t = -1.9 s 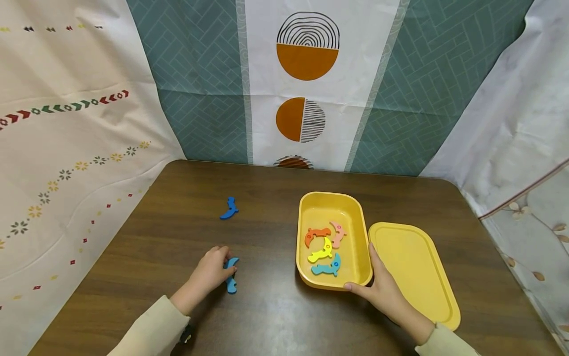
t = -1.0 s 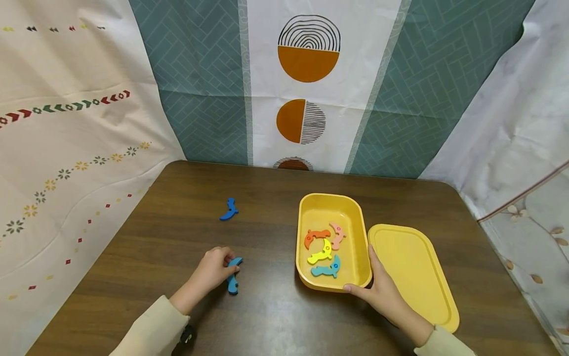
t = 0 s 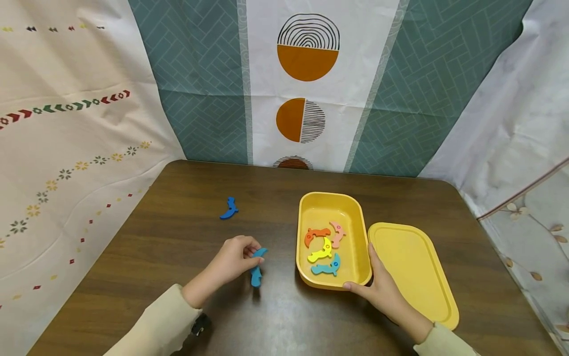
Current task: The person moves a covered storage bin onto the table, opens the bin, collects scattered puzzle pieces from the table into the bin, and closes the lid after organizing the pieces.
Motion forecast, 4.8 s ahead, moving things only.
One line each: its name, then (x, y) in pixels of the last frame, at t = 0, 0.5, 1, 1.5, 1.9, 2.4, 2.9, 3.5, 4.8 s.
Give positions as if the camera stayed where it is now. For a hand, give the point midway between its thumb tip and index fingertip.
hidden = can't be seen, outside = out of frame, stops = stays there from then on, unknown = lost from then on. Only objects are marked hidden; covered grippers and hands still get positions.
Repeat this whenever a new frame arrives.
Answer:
light blue puzzle piece: (256, 269) (268, 261) (284, 245) (301, 238) (311, 239) (317, 246) (321, 254) (324, 261) (321, 261)
left hand: (259, 257) (273, 249) (290, 233) (305, 226) (315, 229) (321, 237) (325, 245) (327, 255) (330, 244)

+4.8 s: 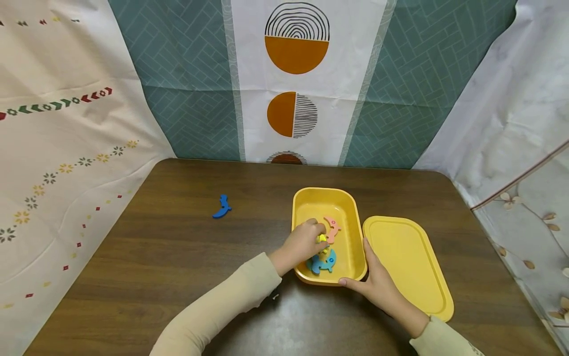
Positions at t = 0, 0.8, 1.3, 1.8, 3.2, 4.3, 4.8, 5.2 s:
left hand: (324, 240) (302, 217) (284, 204) (260, 198) (227, 202) (223, 204) (225, 209) (227, 210)

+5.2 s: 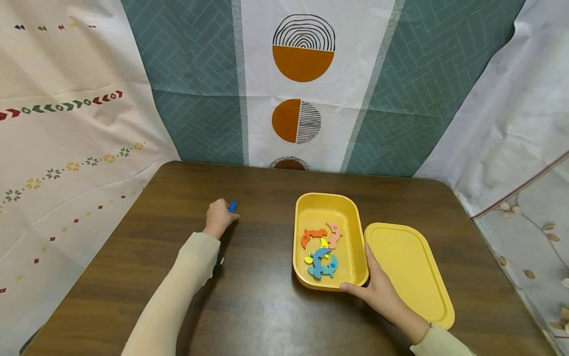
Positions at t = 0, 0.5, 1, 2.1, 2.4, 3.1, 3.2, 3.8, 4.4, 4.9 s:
dark blue puzzle piece: (232, 208) (238, 207) (251, 205) (279, 200) (288, 201) (308, 202) (309, 200) (322, 202) (325, 207) (325, 210)
left hand: (230, 213) (236, 212) (249, 209) (278, 203) (287, 204) (306, 205) (308, 204) (321, 205) (324, 211) (323, 215)

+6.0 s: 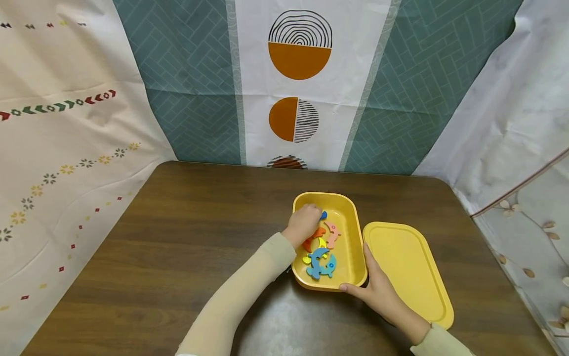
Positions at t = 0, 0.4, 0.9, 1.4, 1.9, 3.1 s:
dark blue puzzle piece: (322, 217) (323, 218) (323, 219) (312, 223) stops
left hand: (318, 219) (317, 220) (317, 221) (319, 210) (324, 208) (379, 250)
right hand: (351, 263) (351, 263) (350, 263) (350, 264) (353, 264) (419, 253)

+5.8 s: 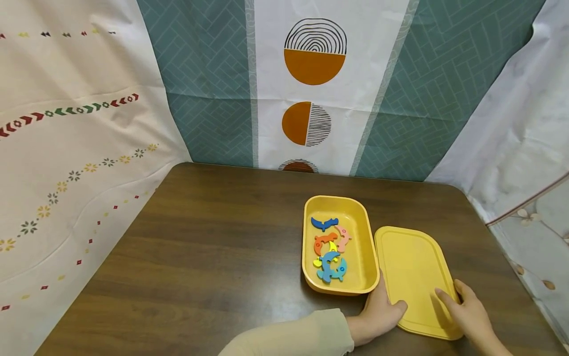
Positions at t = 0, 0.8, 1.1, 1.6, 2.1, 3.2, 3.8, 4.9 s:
yellow bin lid: (418, 282) (420, 284) (421, 286) (426, 288) (430, 285) (429, 271) (416, 265) (379, 254)
left hand: (391, 281) (397, 284) (398, 285) (401, 289) (407, 287) (405, 269) (392, 263) (352, 251)
right hand: (448, 283) (454, 283) (454, 283) (460, 287) (468, 288) (470, 275) (455, 268) (417, 257)

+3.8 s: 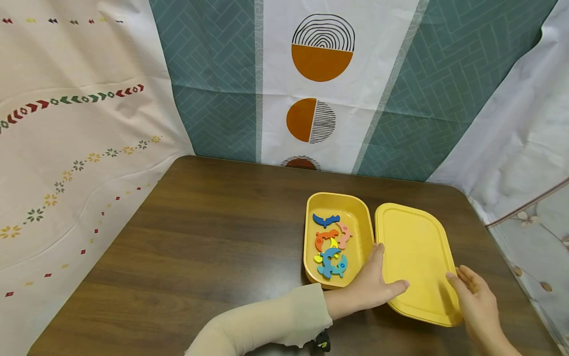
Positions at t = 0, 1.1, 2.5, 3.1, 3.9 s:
yellow bin lid: (417, 263) (382, 252) (356, 241) (347, 239) (342, 239)
left hand: (394, 261) (355, 249) (327, 234) (319, 236) (315, 244)
right hand: (455, 267) (418, 256) (389, 245) (380, 245) (372, 251)

